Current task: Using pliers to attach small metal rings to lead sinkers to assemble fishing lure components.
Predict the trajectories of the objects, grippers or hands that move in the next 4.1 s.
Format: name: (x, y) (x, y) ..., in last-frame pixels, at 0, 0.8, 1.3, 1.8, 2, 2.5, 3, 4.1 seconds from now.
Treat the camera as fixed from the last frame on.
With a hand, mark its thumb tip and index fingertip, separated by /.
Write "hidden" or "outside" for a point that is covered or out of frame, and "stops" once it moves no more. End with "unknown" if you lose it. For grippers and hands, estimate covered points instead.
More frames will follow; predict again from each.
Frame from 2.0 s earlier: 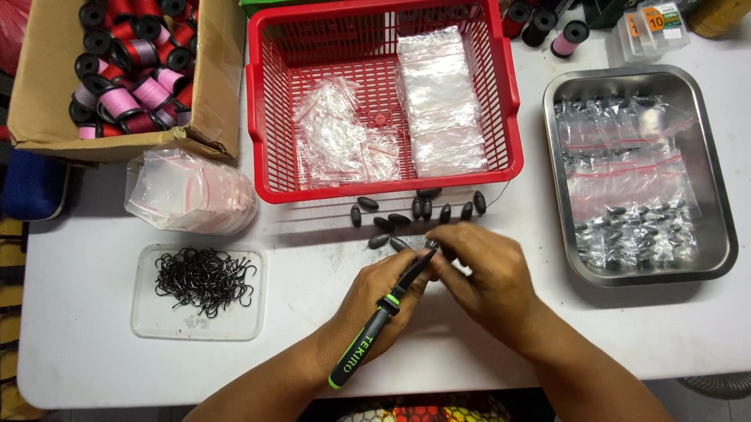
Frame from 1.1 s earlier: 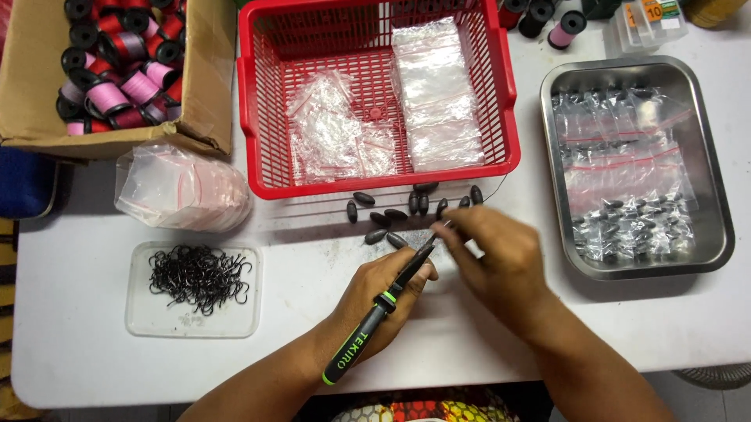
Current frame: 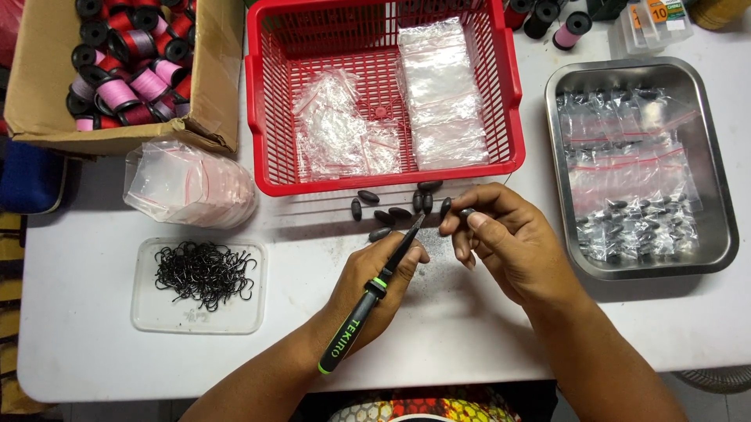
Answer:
black and green needle-nose pliers: (373, 292) (374, 293) (375, 295) (376, 295) (377, 295) (377, 296) (385, 301) (387, 302)
oval gray lead sinker: (466, 213) (464, 217) (457, 222) (454, 234) (451, 234) (449, 228) (432, 249) (445, 230)
left hand: (416, 242)/(427, 256) (418, 251)/(425, 264) (419, 251)/(425, 264) (420, 252)/(424, 265) (420, 252)/(424, 268) (420, 254)/(424, 266) (431, 267)/(435, 262) (431, 261)/(430, 274)
right hand: (472, 216)/(457, 202) (462, 225)/(456, 214) (455, 231)/(458, 218) (452, 241)/(444, 234) (447, 241)/(441, 233) (447, 236)/(444, 217) (428, 257)/(419, 240) (450, 235)/(444, 218)

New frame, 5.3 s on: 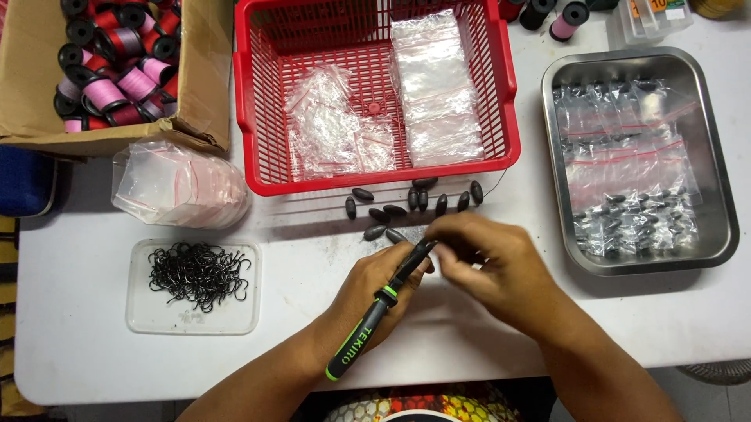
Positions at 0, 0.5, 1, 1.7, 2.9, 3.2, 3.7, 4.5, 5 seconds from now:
oval gray lead sinker: (433, 243) (433, 246) (431, 250) (435, 242) (441, 228) (440, 228) (444, 227) (433, 236) (432, 241)
right hand: (435, 246)/(423, 228) (426, 251)/(413, 242) (420, 256)/(409, 242) (433, 242)/(421, 233) (442, 229)/(433, 219) (443, 230)/(430, 216) (441, 231)/(430, 217) (438, 237)/(421, 222) (432, 244)/(422, 229)

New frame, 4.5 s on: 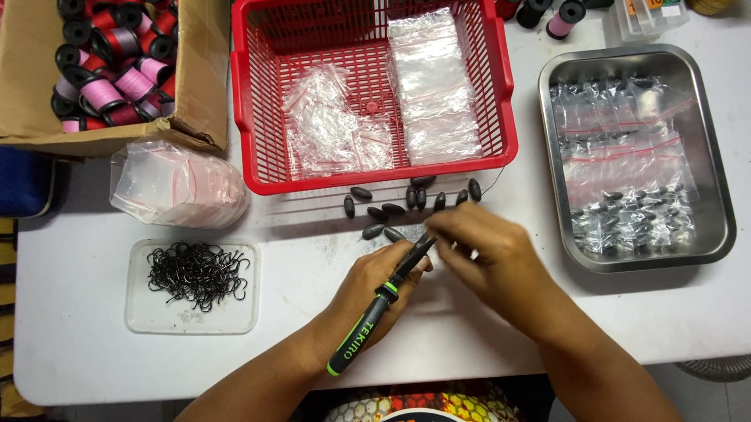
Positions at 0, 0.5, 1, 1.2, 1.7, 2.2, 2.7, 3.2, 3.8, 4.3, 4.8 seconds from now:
black and green needle-nose pliers: (383, 297) (382, 299) (348, 286) (354, 296) (356, 304) (363, 305) (366, 305) (365, 306) (361, 300) (356, 299) (352, 293)
oval gray lead sinker: (432, 234) (431, 239) (437, 225) (428, 228) (425, 230) (429, 221) (433, 218) (431, 221) (419, 240) (419, 238) (447, 216)
left hand: (421, 262)/(422, 271) (426, 260)/(421, 272) (388, 232)/(406, 214) (396, 237)/(417, 209) (403, 247)/(420, 215) (411, 248)/(423, 212) (412, 250)/(423, 217) (413, 249)/(425, 213) (413, 252)/(410, 232) (414, 251)/(410, 235) (409, 243)/(417, 231)
right hand: (437, 235)/(420, 220) (431, 243)/(421, 227) (438, 232)/(445, 217) (430, 238)/(427, 210) (426, 239)/(421, 215) (437, 228)/(430, 209) (442, 220)/(430, 202) (435, 232)/(430, 207) (419, 251)/(421, 236) (423, 245)/(416, 229) (456, 215)/(443, 198)

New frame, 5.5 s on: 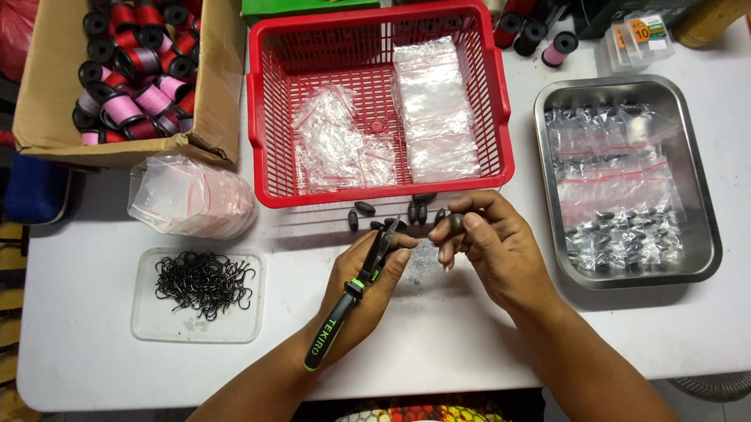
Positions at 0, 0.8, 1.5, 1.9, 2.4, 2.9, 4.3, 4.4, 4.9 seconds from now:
black and green needle-nose pliers: (353, 290) (359, 298) (362, 299) (374, 302) (371, 297) (370, 296) (308, 292) (308, 293) (296, 297)
oval gray lead sinker: (458, 222) (452, 221) (445, 232) (443, 231) (437, 233) (440, 231) (482, 213) (479, 215) (415, 270)
left hand: (402, 245)/(415, 240) (408, 256)/(421, 251) (409, 260)/(423, 255) (417, 265)/(430, 259) (413, 259)/(426, 251) (411, 252)/(423, 247) (306, 292)/(302, 255) (307, 293)/(300, 258) (404, 288)/(408, 243)
right hand: (468, 217)/(454, 202) (454, 225)/(442, 213) (449, 239)/(444, 224) (439, 243)/(435, 222) (437, 245)/(430, 227) (440, 235)/(432, 221) (487, 220)/(481, 204) (485, 221)/(478, 207) (420, 279)/(420, 263)

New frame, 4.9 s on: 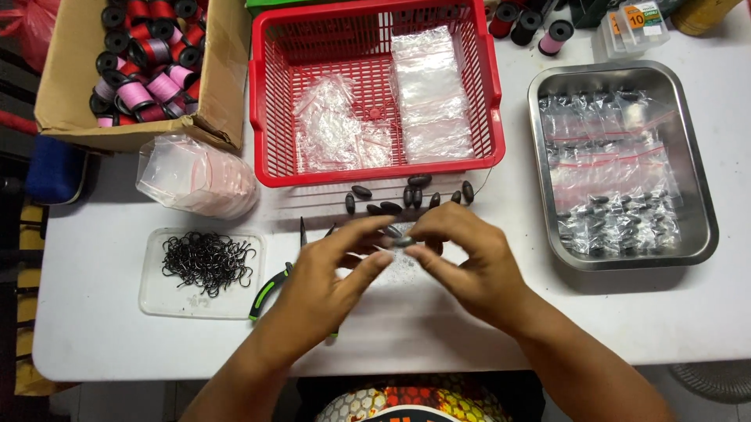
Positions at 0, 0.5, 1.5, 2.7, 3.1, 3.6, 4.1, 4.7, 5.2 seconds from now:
oval gray lead sinker: (402, 243) (368, 214) (375, 208) (388, 209) (386, 224) (393, 222) (395, 220) (385, 228) (387, 223)
small gray sandpaper piece: hidden outside outside (398, 229) (395, 229) (407, 215) (415, 207) (396, 236) (403, 221)
left hand: (390, 258)/(397, 218) (374, 221)/(381, 220) (385, 220)/(377, 202) (391, 219)/(388, 205) (394, 229)/(391, 216) (398, 233)/(391, 218) (393, 231)/(397, 214) (395, 232)/(391, 220) (395, 233)/(382, 218)
right hand: (407, 251)/(407, 236) (389, 78)/(387, 47) outside (402, 222)/(382, 207) (410, 232)/(393, 208) (428, 220)/(402, 195) (434, 213)/(413, 186) (414, 236)/(391, 214) (422, 224)/(402, 201)

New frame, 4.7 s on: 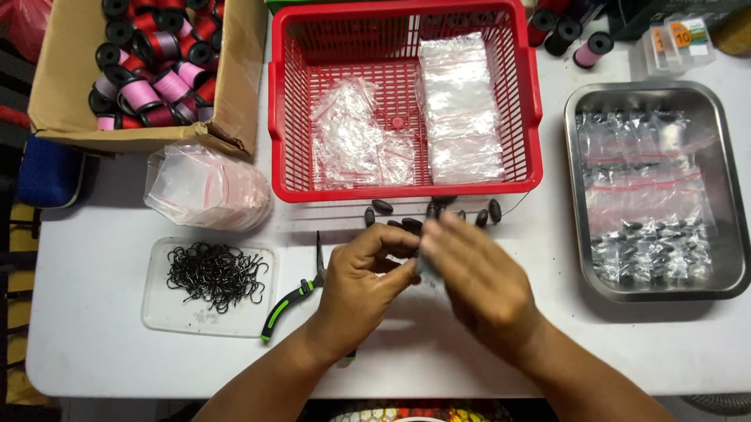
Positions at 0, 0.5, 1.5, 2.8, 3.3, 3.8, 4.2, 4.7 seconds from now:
small gray sandpaper piece: (428, 265) (434, 248) (447, 241) (443, 249) (434, 276) (444, 249) stops
left hand: (427, 262)/(424, 250) (426, 261)/(414, 246) (425, 265)/(421, 248) (422, 264)/(431, 252) (416, 260)/(432, 261) (419, 255)/(431, 252) (423, 256)/(434, 238) (423, 260)/(429, 249)
right hand: (449, 267)/(426, 244) (455, 252)/(438, 230) (467, 250)/(448, 222) (465, 254)/(444, 228) (454, 284)/(438, 261) (462, 253)/(444, 226) (463, 256)/(442, 229) (467, 247)/(445, 229)

